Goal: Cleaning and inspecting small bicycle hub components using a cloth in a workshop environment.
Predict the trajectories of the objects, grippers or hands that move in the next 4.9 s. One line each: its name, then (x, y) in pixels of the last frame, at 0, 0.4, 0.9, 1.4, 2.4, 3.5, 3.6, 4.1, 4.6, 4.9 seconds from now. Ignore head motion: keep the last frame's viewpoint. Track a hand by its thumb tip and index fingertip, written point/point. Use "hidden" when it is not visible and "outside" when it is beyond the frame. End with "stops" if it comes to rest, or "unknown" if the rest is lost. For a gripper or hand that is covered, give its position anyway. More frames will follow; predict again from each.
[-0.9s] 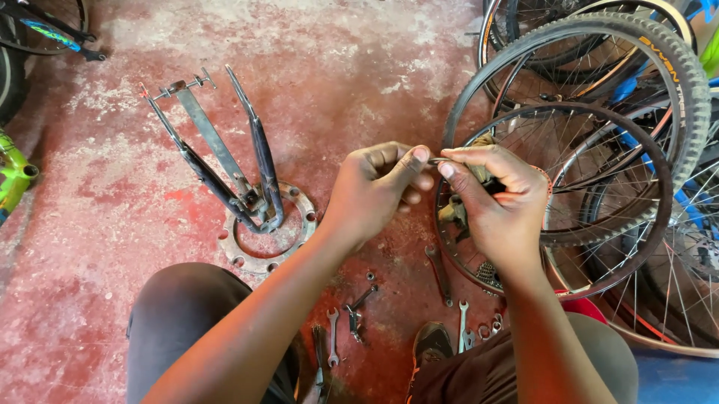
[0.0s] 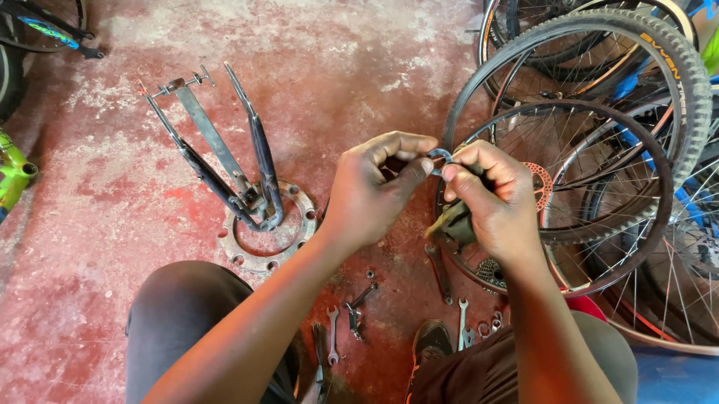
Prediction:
small metal bearing ring: (439, 162) (434, 164) (432, 170) (429, 171) (423, 171) (424, 169) (424, 167) (420, 169) (422, 170) (427, 172)
dirty olive-green cloth: (458, 215) (448, 215) (445, 218) (448, 216) (432, 221) (431, 218) (439, 218) (437, 220) (434, 223) (431, 227)
left hand: (425, 160)/(431, 146) (423, 168)/(433, 160) (422, 174)/(430, 168) (411, 175)/(424, 164) (405, 171)/(416, 166) (408, 165)/(417, 162) (411, 164)/(419, 160) (409, 172)/(419, 165) (408, 170)/(418, 165) (416, 175)/(426, 170)
right hand: (443, 171)/(446, 188) (433, 177)/(440, 194) (438, 175)/(437, 196) (441, 171)/(439, 185) (424, 181)/(430, 193) (422, 178)/(431, 191) (429, 176)/(432, 199) (431, 171)/(428, 193) (428, 178)/(428, 200) (432, 178)/(431, 198)

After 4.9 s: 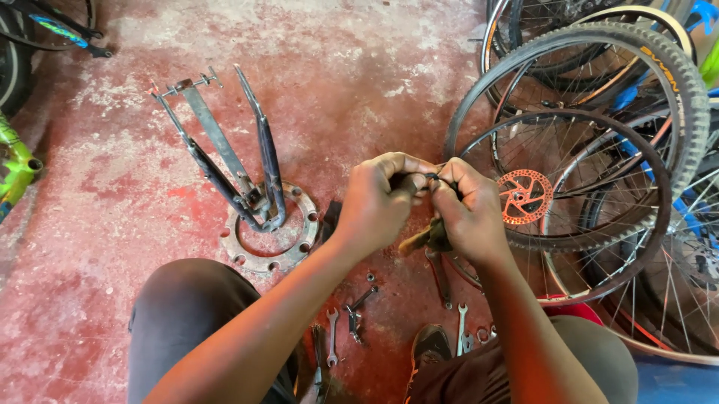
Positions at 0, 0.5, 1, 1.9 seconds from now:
left hand: (420, 179)/(430, 175) (423, 177)/(432, 174) (423, 171)/(435, 165) (409, 182)/(414, 180)
right hand: (435, 183)/(435, 203) (434, 179)/(437, 200) (439, 174)/(438, 195) (423, 179)/(421, 193)

